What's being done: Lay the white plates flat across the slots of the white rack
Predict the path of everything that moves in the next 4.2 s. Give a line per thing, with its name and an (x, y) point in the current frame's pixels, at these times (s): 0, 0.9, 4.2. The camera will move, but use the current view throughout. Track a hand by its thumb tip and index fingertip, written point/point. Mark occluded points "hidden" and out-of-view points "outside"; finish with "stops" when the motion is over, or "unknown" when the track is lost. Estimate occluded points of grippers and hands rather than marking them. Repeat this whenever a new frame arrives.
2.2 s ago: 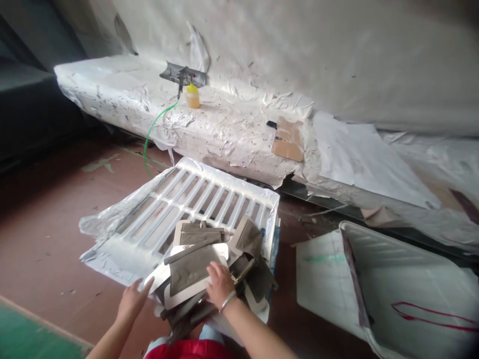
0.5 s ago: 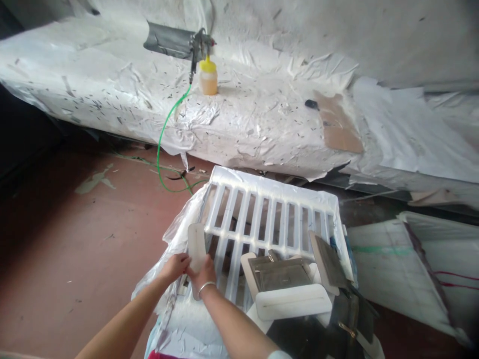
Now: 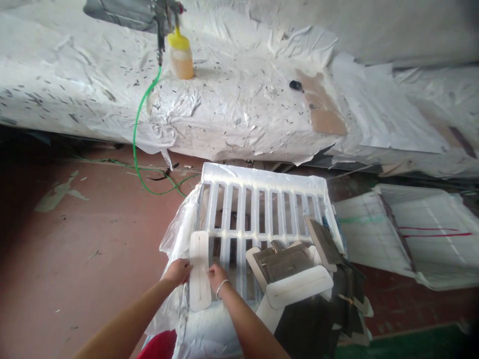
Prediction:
white plate with olive fabric pocket: (199, 270) (195, 268) (200, 257)
white plate with olive fabric pocket: (299, 287) (299, 287) (204, 207)
left hand: (189, 267)/(187, 273) (185, 265)/(181, 274) (198, 211)/(193, 216)
right hand: (208, 273)/(206, 275) (198, 282)/(199, 283) (208, 202)/(211, 204)

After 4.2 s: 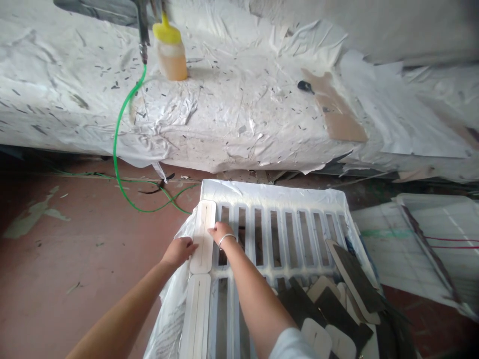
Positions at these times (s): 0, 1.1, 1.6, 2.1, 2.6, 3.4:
white plate with olive fabric pocket: (317, 339) (317, 339) outside outside outside outside
left hand: (195, 246)/(189, 253) (205, 266)/(210, 246) (214, 292)/(215, 272) outside (231, 333)/(226, 328) (213, 315)/(209, 319)
right hand: (208, 231)/(212, 233) (218, 255)/(220, 252) (318, 345)/(319, 332) (269, 351)/(265, 323) (229, 343)/(228, 322) (220, 319)/(221, 310)

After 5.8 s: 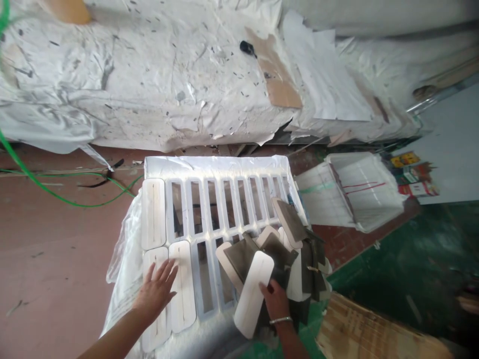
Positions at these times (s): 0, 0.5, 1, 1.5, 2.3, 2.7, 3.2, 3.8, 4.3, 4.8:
white plate with olive fabric pocket: (254, 293) (182, 247) (181, 211) (176, 201) (180, 208) stops
left hand: (182, 289)/(179, 267) (175, 250)/(178, 236) (170, 214)/(179, 213) (172, 207)/(166, 217) (174, 218)/(171, 226) (172, 218)/(169, 225) (172, 217)/(168, 225) (173, 217)/(169, 213) (176, 226)/(180, 207) (177, 226)/(180, 207)
right hand: (260, 281)/(263, 290) (190, 229)/(187, 230) (188, 192)/(188, 196) unknown

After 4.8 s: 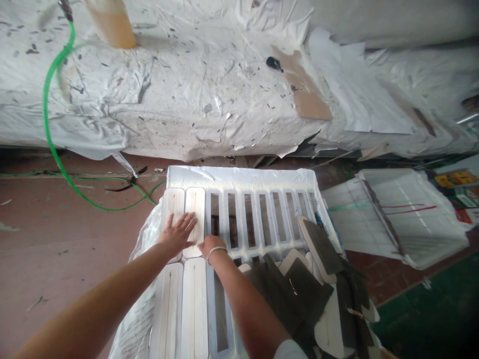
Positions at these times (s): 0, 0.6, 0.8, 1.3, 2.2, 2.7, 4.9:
white plate with olive fabric pocket: (266, 289) (266, 289) (266, 289) (266, 289) outside outside (240, 331)
left hand: (191, 241)/(196, 220) (192, 240)/(196, 219) (193, 237)/(197, 220) (187, 248)/(191, 229) (226, 322)/(241, 324) (194, 329)/(190, 296) (208, 284)/(203, 282)

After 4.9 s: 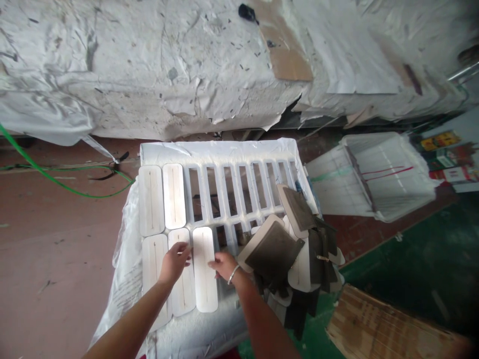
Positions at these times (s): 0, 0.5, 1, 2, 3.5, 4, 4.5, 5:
white plate with olive fabric pocket: (204, 268) (203, 262) (213, 252) stops
white plate with olive fabric pocket: (271, 250) (271, 250) (271, 250) (232, 272) (245, 261) (238, 248) (234, 254) (227, 256)
left hand: (192, 247)/(189, 247) (192, 253)/(194, 238) (206, 265)/(205, 238) (225, 261)/(218, 255) (228, 277)/(221, 264) (227, 265)/(223, 254) (226, 251)/(224, 249) (220, 252)/(217, 261)
right hand: (208, 262)/(215, 266) (206, 256)/(210, 260) (223, 264)/(227, 268) (253, 266)/(247, 261) (244, 251)/(244, 254) (236, 243)/(233, 245) (237, 244)/(237, 248) (234, 250)/(233, 251)

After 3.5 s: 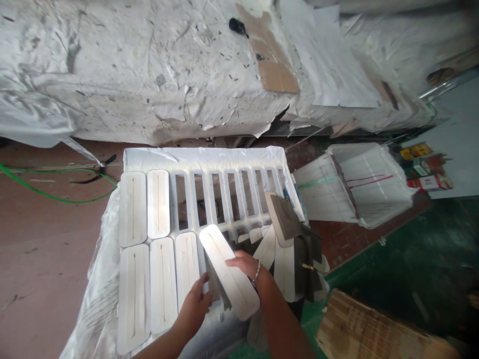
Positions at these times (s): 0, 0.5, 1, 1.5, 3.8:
white plate with olive fabric pocket: (228, 271) (223, 257) (219, 263) (212, 266) (198, 264)
left hand: (210, 289)/(206, 274) (211, 275)/(208, 263) (212, 261)/(209, 257) (205, 262)/(202, 271) (199, 273)/(195, 281)
right hand: (228, 261)/(228, 264) (221, 253)/(218, 254) (222, 253)/(222, 257) (219, 259)/(219, 260) (192, 287)/(194, 273)

